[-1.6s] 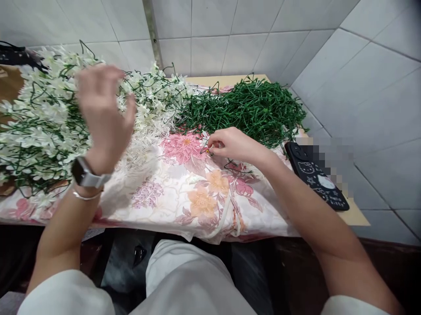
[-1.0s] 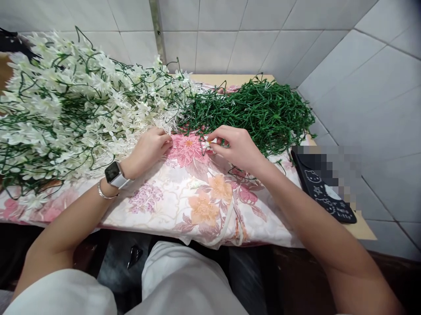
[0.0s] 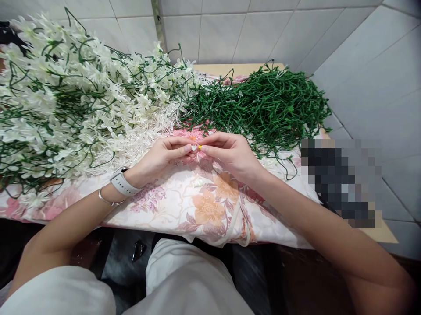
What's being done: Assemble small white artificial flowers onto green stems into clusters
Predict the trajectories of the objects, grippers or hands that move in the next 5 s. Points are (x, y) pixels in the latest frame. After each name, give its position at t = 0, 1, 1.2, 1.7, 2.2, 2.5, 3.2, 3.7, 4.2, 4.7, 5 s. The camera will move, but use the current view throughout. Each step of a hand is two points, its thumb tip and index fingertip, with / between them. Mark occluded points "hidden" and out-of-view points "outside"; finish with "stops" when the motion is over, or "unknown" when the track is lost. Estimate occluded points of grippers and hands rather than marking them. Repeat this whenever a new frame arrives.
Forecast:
left hand: (194, 149)/(197, 147) (171, 135)/(176, 133) (170, 134)/(175, 133) (165, 134)/(172, 133) unknown
right hand: (201, 150)/(200, 144) (204, 157)/(179, 186) unknown

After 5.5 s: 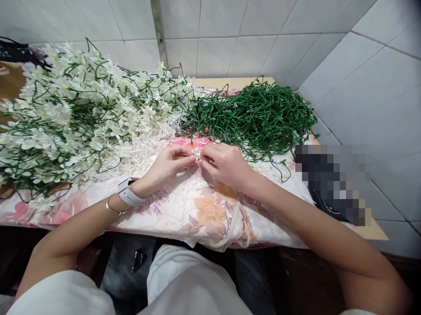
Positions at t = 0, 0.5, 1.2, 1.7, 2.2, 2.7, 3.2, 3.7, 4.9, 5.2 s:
small white flower: (197, 154) (199, 158) (199, 154) (200, 153) (199, 156) (197, 157) (193, 157) (196, 158) (196, 164) (195, 166)
left hand: (197, 158)/(193, 160) (199, 161)/(195, 160) (199, 159)/(195, 158) (196, 155)/(196, 152) (200, 158)/(207, 162) (199, 159)/(200, 165) (200, 158)/(195, 169) (198, 158)/(197, 169) (193, 163)/(192, 169) (193, 164)/(190, 171)
right hand: (203, 157)/(204, 161) (204, 159)/(205, 166) (205, 155)/(200, 159) (204, 153)/(204, 153) (208, 158)/(201, 156) (202, 155)/(200, 156) (221, 132)/(221, 132) (224, 133)/(217, 135) (200, 162)/(200, 165) (200, 163)/(200, 167)

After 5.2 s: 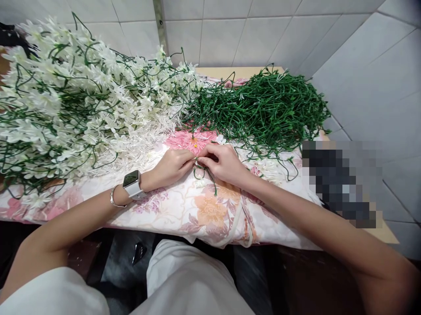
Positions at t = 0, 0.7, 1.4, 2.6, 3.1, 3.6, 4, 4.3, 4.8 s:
small white flower: hidden hidden hidden (190, 144) (191, 147) (197, 157) (194, 155) (195, 154) (197, 151)
left hand: (193, 160)/(190, 167) (176, 146)/(167, 154) (185, 150)/(175, 151) (196, 153)/(186, 153) (195, 151)/(189, 145) (198, 154)/(194, 157) (197, 153)/(193, 156) (197, 153)/(194, 155) (195, 145)/(198, 153)
right hand: (201, 159)/(200, 163) (221, 137)/(218, 142) (226, 144)/(223, 145) (222, 132)/(215, 131) (214, 137)/(211, 140) (203, 154)/(201, 154) (202, 154)/(197, 157) (202, 153)/(199, 158) (203, 151)/(203, 151)

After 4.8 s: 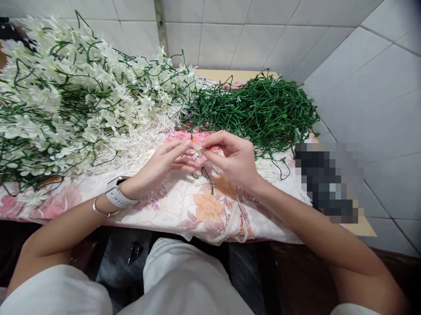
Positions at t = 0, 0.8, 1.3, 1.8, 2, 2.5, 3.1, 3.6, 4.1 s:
small white flower: (197, 151) (195, 154) (196, 160) (199, 155) (197, 155) hidden hidden hidden hidden
small white flower: hidden hidden hidden hidden hidden (159, 112) (191, 142) (193, 149) (194, 155)
left hand: (195, 145)/(198, 152) (201, 159)/(202, 168) (201, 161)/(195, 173) (202, 159)/(201, 166) (200, 159)/(196, 171) (166, 115)/(170, 131) (191, 145)/(183, 157) (192, 150)/(182, 160) (193, 157)/(185, 164)
right hand: (203, 151)/(203, 150) (202, 154)/(201, 156) (199, 160)/(200, 159) (200, 158)/(201, 157) (199, 156)/(203, 158) (195, 148)/(189, 143) (205, 143)/(199, 146) (203, 147)/(200, 154) (198, 155)/(198, 162)

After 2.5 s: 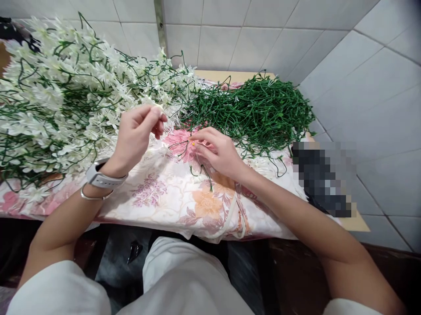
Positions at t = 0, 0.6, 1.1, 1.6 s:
small white flower: (160, 109) (190, 139) (192, 146) (194, 153)
left hand: (167, 113)/(170, 128) (190, 142)/(183, 154) (192, 147)/(181, 157) (193, 155)/(185, 162)
right hand: (194, 145)/(188, 141) (204, 140)/(198, 143) (202, 145)/(199, 151) (197, 153)/(197, 160)

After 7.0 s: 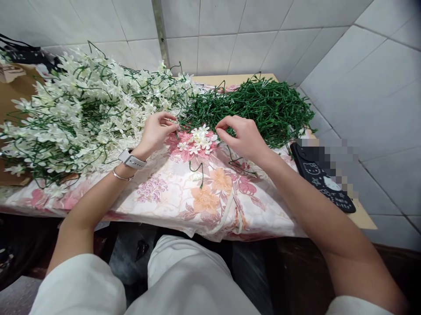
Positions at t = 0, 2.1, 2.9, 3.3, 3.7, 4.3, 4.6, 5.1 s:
curved green stem: (201, 168) (201, 168) (205, 150) (209, 148) (198, 172) (200, 165) stops
left hand: (181, 127)/(178, 122) (191, 161)/(190, 164) (190, 138)/(185, 138) (173, 127)/(171, 130) (166, 153)/(165, 154) (184, 139)/(184, 139) (188, 144)/(187, 147) (195, 143)/(197, 149)
right hand: (220, 130)/(218, 134) (201, 156)/(208, 171) (208, 145)/(199, 138) (202, 145)/(199, 139) (193, 157)/(196, 153) (205, 142)/(206, 143) (207, 141)/(208, 141) (209, 145)/(207, 149)

